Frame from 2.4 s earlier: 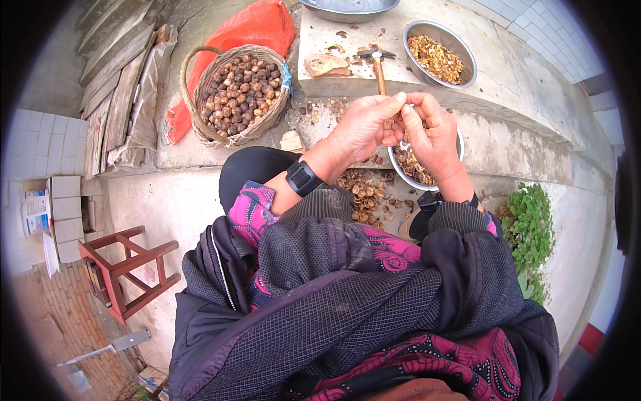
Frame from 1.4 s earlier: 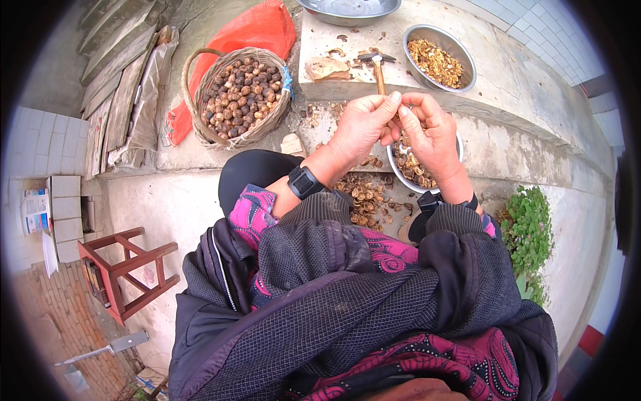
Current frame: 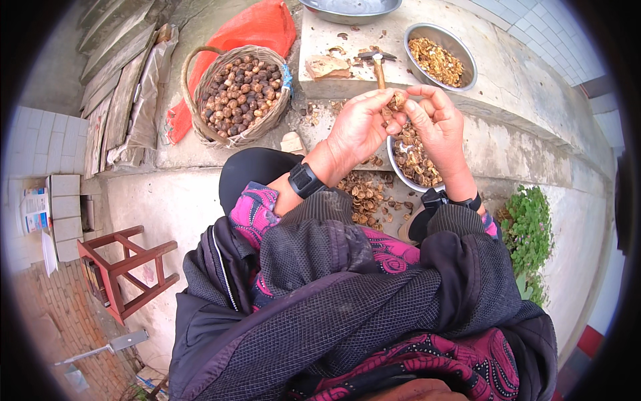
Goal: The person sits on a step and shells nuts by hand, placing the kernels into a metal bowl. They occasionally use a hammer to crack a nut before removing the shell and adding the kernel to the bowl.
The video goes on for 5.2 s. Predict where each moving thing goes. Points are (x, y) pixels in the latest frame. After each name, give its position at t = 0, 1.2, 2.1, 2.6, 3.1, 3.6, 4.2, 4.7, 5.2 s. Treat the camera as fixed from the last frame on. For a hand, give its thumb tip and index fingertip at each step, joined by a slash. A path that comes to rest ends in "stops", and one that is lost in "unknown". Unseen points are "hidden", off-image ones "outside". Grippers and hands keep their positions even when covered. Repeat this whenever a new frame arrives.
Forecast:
left hand: (386, 89)/(401, 93) (402, 99)/(412, 110) (402, 96)/(409, 104) (394, 91)/(404, 91) (396, 91)/(407, 92) (384, 88)/(406, 89) (372, 74)/(403, 74) (392, 89)/(404, 79) (395, 90)/(407, 87)
right hand: (410, 103)/(408, 92) (406, 110)/(404, 96) (407, 106)/(402, 93) (408, 103)/(400, 85) (414, 99)/(405, 82) (431, 93)/(407, 85) (404, 109)/(403, 91) stops

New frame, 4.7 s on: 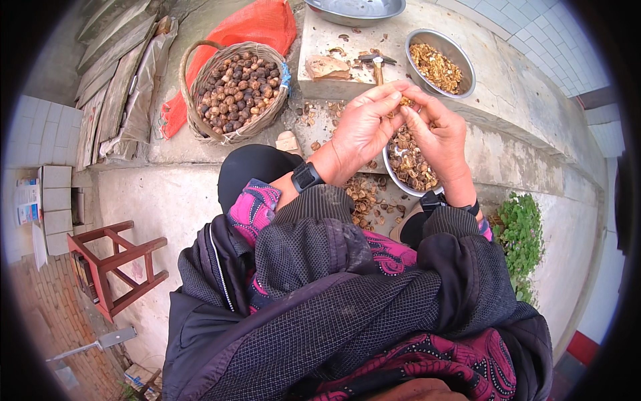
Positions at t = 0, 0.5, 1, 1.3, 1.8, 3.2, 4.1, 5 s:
cracked walnut: (405, 101) (406, 107) (411, 103) (404, 102) (397, 98) (381, 113) (387, 122) (385, 133)
left hand: (395, 92)/(406, 84) (397, 94)/(409, 91) (398, 96)/(412, 96) (393, 91)/(407, 90) (387, 85)/(403, 87) (350, 64)/(407, 80) (364, 74)/(406, 98) (371, 75)/(410, 98)
right hand: (406, 114)/(407, 91) (408, 112)/(408, 99) (428, 101)/(418, 99) (432, 103)/(424, 99) (407, 121)/(406, 112) (382, 126)/(387, 117) (467, 46)/(462, 49) (392, 120)/(394, 114)

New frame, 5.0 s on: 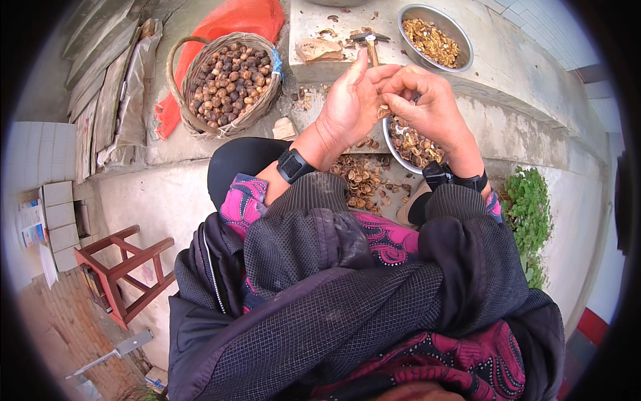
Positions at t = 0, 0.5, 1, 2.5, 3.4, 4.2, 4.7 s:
cracked walnut: hidden hidden hidden (407, 82) (394, 90) (393, 89) (388, 90)
left hand: (363, 51)/(406, 73) (408, 133)/(398, 130) (407, 121)/(399, 119) (395, 70)/(413, 78) (387, 68)/(407, 75) (392, 68)/(400, 85) (384, 67)/(395, 82)
right hand: (390, 97)/(391, 90) (523, 320)/(523, 309) (437, 105)/(437, 104) (406, 94)/(405, 70) (418, 80)/(413, 66) (399, 82)/(393, 76) (396, 80)/(393, 72)

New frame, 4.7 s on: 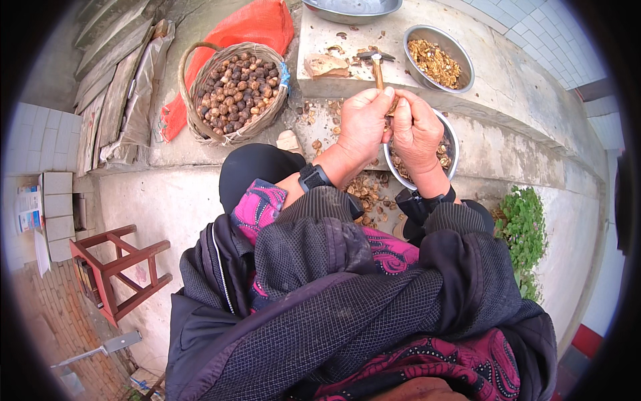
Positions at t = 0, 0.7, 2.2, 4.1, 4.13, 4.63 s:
right hand: (399, 100)/(397, 92) (404, 95)/(399, 88) (405, 113)/(408, 102) (405, 117)/(406, 103) (404, 116)/(405, 101) (405, 103)/(398, 103)

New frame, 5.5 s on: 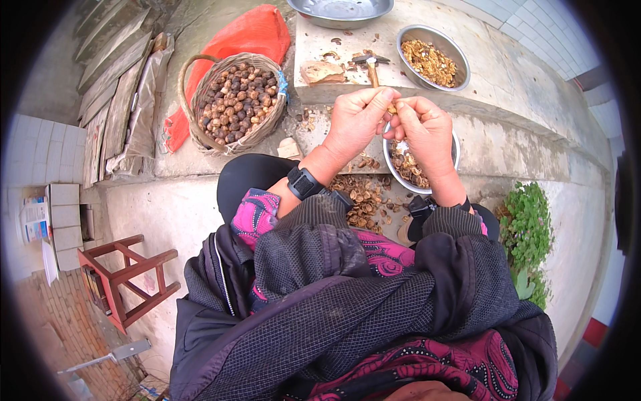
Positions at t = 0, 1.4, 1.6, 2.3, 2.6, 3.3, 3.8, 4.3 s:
cracked walnut: (392, 109) hidden hidden (385, 121) (391, 119) (360, 120) (380, 107) (379, 100)
left hand: (387, 93)/(397, 100) (398, 103)/(404, 107) (401, 103)/(405, 101) (395, 97)/(405, 109) (396, 97)/(406, 104) (354, 79)/(376, 104) (371, 88)/(387, 99) (363, 77)/(382, 93)
right hand: (400, 104)/(390, 108) (386, 118)/(394, 115) (389, 117)/(399, 115) (393, 115)/(401, 117) (396, 122)/(404, 122) (395, 107)/(396, 116) (388, 113)/(389, 106) (385, 108)/(388, 101)

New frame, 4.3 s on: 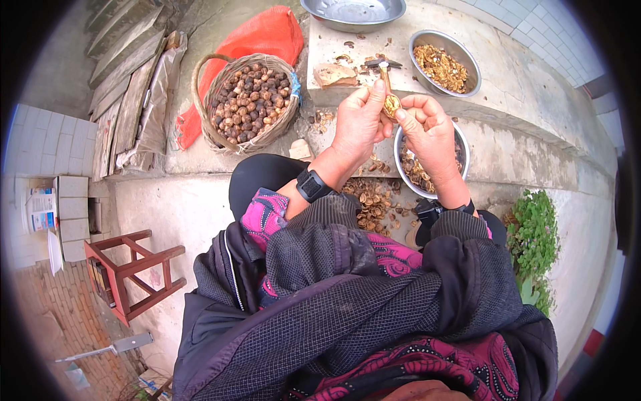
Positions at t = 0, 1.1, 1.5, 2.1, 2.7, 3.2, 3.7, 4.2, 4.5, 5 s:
cracked walnut: (392, 104) (402, 114) (401, 112) (401, 108) (399, 112) (388, 111) (380, 110) (391, 113) (393, 103) (390, 99)
golden walnut kernel pieces: hidden hidden hidden hidden hidden hidden (438, 113) (420, 128) (418, 130) (446, 93)
left hand: (376, 81)/(394, 97) (396, 92)/(411, 107) (394, 91)/(411, 104) (386, 87)/(406, 99) (393, 94)/(403, 103) (387, 89)/(394, 100) (367, 83)/(396, 93) (375, 87)/(402, 91) (377, 88)/(402, 91) (376, 85)/(396, 84)
right hand: (397, 113)/(400, 106) (412, 103)/(400, 101) (412, 104)/(401, 101) (413, 103)/(407, 97) (412, 101)/(408, 102) (413, 107)/(412, 107) (445, 96)/(434, 100) (395, 125)/(396, 110) (397, 118)/(393, 103) (399, 122)/(397, 108)

